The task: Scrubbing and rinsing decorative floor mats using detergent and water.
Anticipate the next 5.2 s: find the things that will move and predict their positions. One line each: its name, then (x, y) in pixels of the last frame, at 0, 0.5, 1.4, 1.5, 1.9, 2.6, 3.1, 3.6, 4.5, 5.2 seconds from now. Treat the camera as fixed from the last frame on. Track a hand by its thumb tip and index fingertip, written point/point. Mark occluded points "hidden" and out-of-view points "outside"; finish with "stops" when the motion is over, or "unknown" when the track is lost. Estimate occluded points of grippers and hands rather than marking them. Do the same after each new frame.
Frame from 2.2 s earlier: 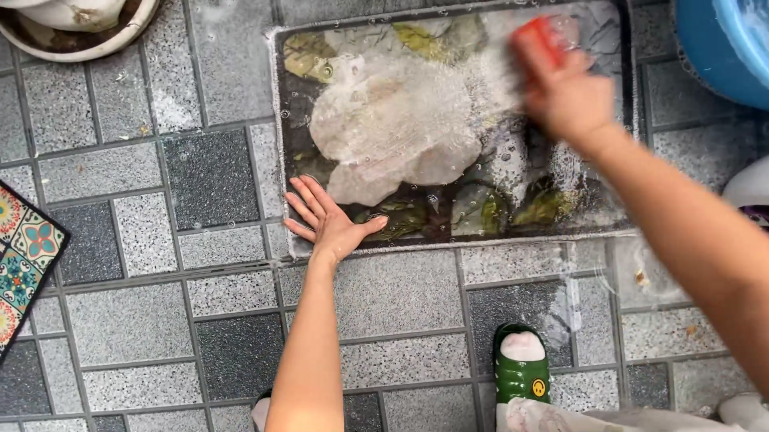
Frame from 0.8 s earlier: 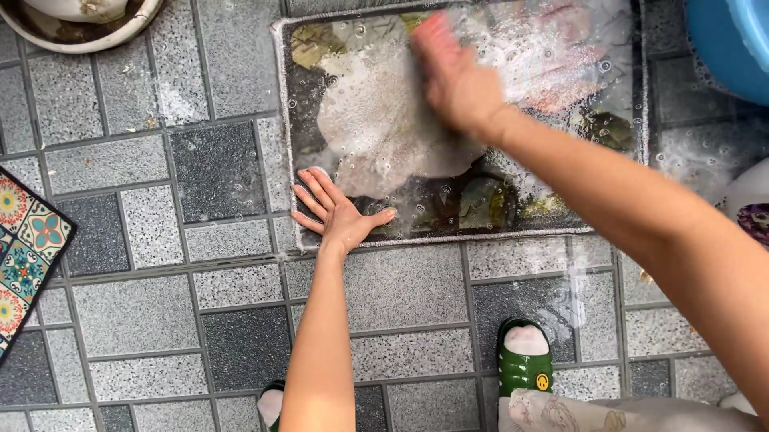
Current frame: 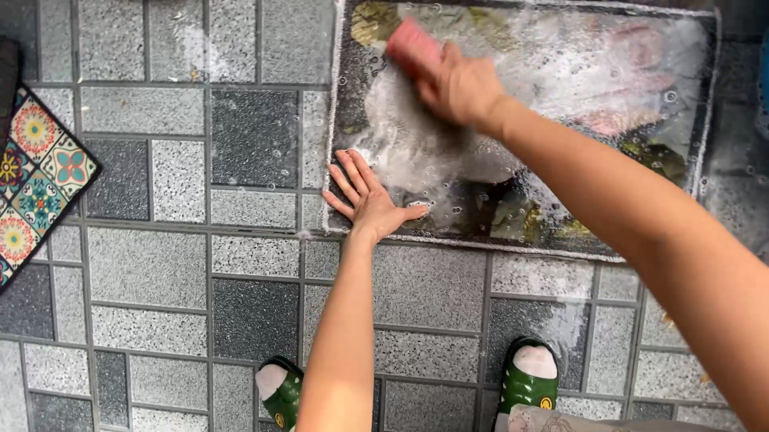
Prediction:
floral floor mat with black backing: (519, 122) (515, 116) (522, 119) (519, 119) (525, 121) (511, 120) (508, 93) (511, 90) (527, 89) (515, 95)
red scrub brush: (416, 50) outside outside (329, 54) outside (697, 7) (378, 14) outside outside outside
left hand: (427, 210)/(346, 152) (427, 209)/(344, 153) (428, 209)/(347, 150) (427, 207)/(345, 149) (429, 207)/(348, 148) (427, 204)/(343, 146) (429, 195)/(338, 151) (433, 193)/(342, 148) (443, 187)/(354, 143) (440, 189)/(349, 146)
right hand: (421, 83)/(403, 39) (361, 39)/outside (368, 22)/outside (339, 93)/(310, 38) (427, 9)/outside (659, 35)/outside (381, 55)/outside outside outside outside

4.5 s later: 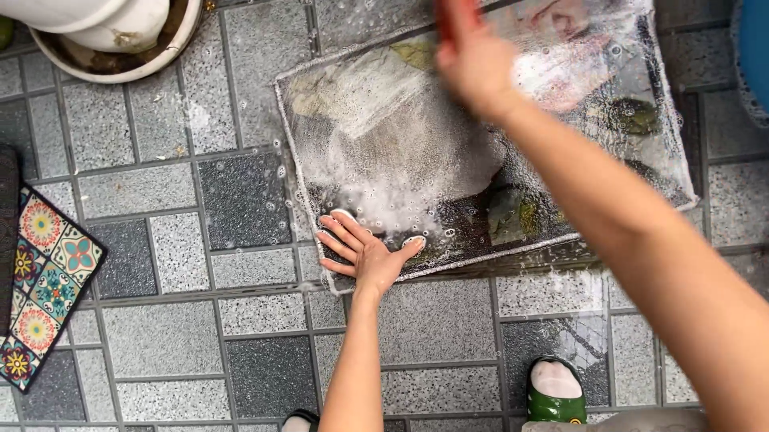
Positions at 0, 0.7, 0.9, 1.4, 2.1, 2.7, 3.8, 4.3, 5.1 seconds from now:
floral floor mat with black backing: (483, 137) (473, 144) (475, 142) (479, 142) (470, 136) (467, 137) (475, 132) (470, 140) (484, 132)
red scrub brush: (457, 17) (561, 18) (556, 19) (311, 93) (378, 75) (299, 143) (400, 204) (457, 215) (725, 199)
left hand: (424, 241)/(332, 215) (420, 243)/(328, 218) (422, 243)/(330, 218) (421, 241)/(330, 217) (418, 238)/(330, 213) (417, 233)/(332, 206) (380, 286)/(354, 264) (400, 198)/(358, 179) (460, 218)/(367, 174)
right hand: (450, 47)/(463, 5) (559, 12)/(573, 18) (549, 22)/(571, 7) (322, 124)/(295, 71) (392, 108)/(367, 67) (314, 161)/(275, 131) (415, 228)/(379, 197) (460, 248)/(442, 198) (692, 226)/(728, 170)

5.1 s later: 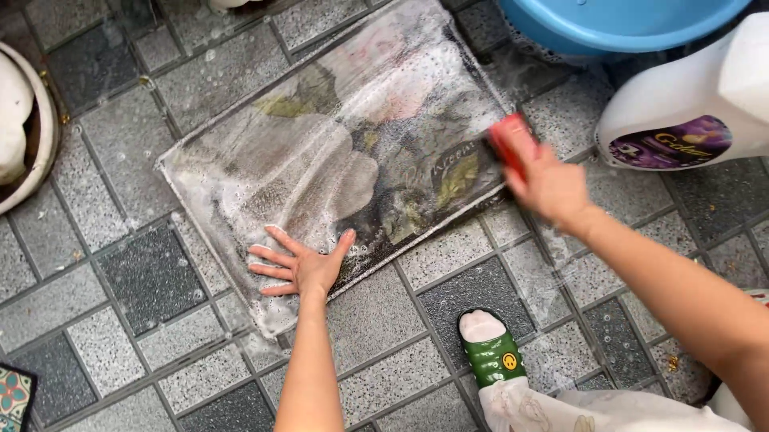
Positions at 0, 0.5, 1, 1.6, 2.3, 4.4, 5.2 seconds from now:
floral floor mat with black backing: (342, 162) (320, 181) (298, 182) (296, 187) (297, 191) (308, 167) (309, 177)
red scrub brush: (514, 146) (469, 204) (460, 214) (432, 164) (418, 98) (432, 100) (432, 100)
metal kettle: hidden hidden hidden hidden hidden (520, 20) (331, 292)
left hand: (353, 235)/(262, 230) (308, 261)/(219, 247) (408, 197)/(364, 174) (438, 241)/(372, 179) (438, 241)/(374, 178) (452, 184)/(383, 132) (289, 226)/(279, 225)
right hand: (507, 173)/(506, 127) (462, 230)/(456, 181) (463, 245)/(442, 212) (438, 199)/(421, 157) (429, 131)/(416, 88) (533, 32)/(556, 4) (361, 315)/(333, 297)

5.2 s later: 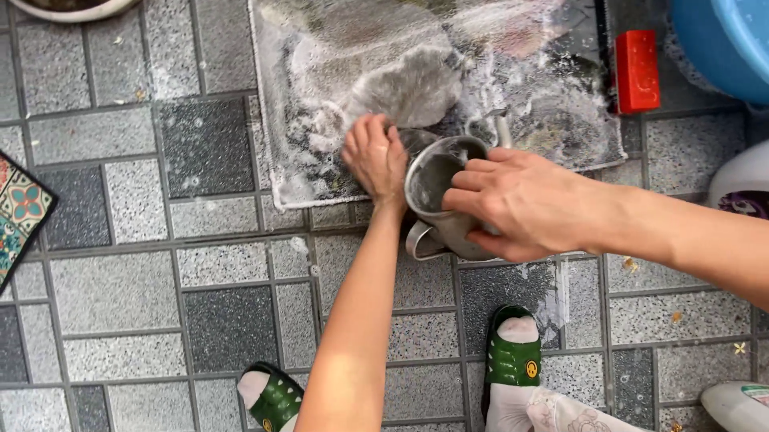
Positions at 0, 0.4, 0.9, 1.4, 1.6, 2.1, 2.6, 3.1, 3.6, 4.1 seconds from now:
floral floor mat with black backing: (439, 82) (433, 90) (471, 67) (486, 62) (496, 61) (482, 62) (476, 65) (424, 48) outside (557, 64)
red scrub brush: (637, 72) (637, 72) (637, 72) (637, 72) (637, 72) (637, 72) (637, 72) (637, 72) outside hidden
metal kettle: (459, 202) (390, 233) (408, 241) (425, 228) (427, 223) (493, 170) outside hidden hidden hidden
left hand: (391, 124)/(380, 119) (311, 142)/(247, 151) (371, 140)/(356, 122) (434, 141)/(415, 104) (429, 142)/(408, 104) (361, 141)/(337, 136) (342, 127)/(335, 131) outside outside outside
right hand: (480, 237)/(460, 208) (397, 266)/(398, 237) (376, 244)/(391, 221) (401, 203)/(440, 193) (402, 190)/(438, 187) (511, 95)/(495, 106) outside outside (576, 13)/(567, 9) (578, 67)/(543, 60)

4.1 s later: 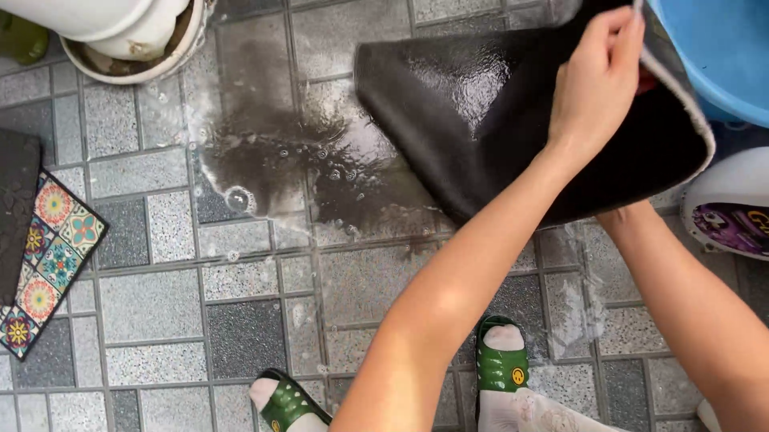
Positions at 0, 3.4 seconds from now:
floral floor mat with black backing: (529, 120) (565, 177)
left hand: (634, 22)/(627, 21) (461, 160)/(453, 134)
right hand: (551, 121)/(523, 114) (586, 81)/(592, 77)

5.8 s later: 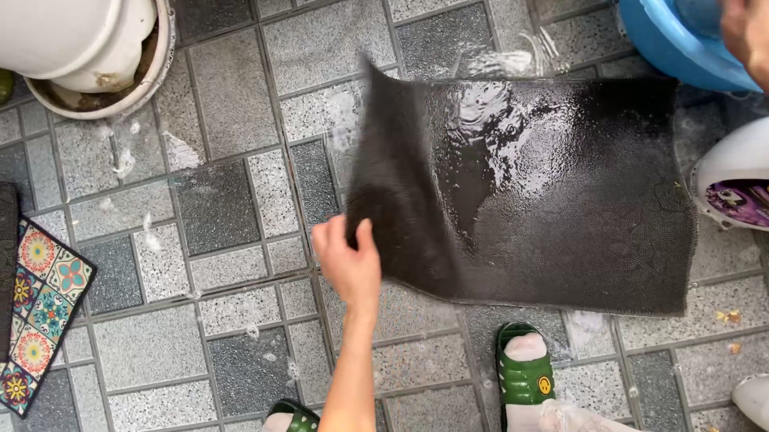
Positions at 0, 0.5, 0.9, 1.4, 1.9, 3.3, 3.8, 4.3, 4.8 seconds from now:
floral floor mat with black backing: (523, 194) (518, 199) (496, 199) (468, 184) (480, 188) (435, 177) stops
white detergent bottle with purple label: (735, 178) (735, 178) (735, 178) (735, 178) (735, 178) outside (671, 260) (627, 258) (608, 257)
translucent lavender bottle cap: hidden hidden hidden outside outside outside (635, 149) (495, 212) (486, 217)
left hand: (370, 223)/(350, 217) (539, 288)/(518, 222) (533, 288)/(511, 213) (523, 258)/(494, 195) (606, 308)/(631, 262) outside (630, 132)/(616, 104) (509, 235)/(492, 191) (496, 231)/(477, 196)
right hand: (718, 11)/(722, 15) (753, 26)/(764, 26) (708, 200)/(705, 175) outside outside outside (677, 287)/(719, 221) (629, 285)/(643, 199) (601, 277)/(594, 202)

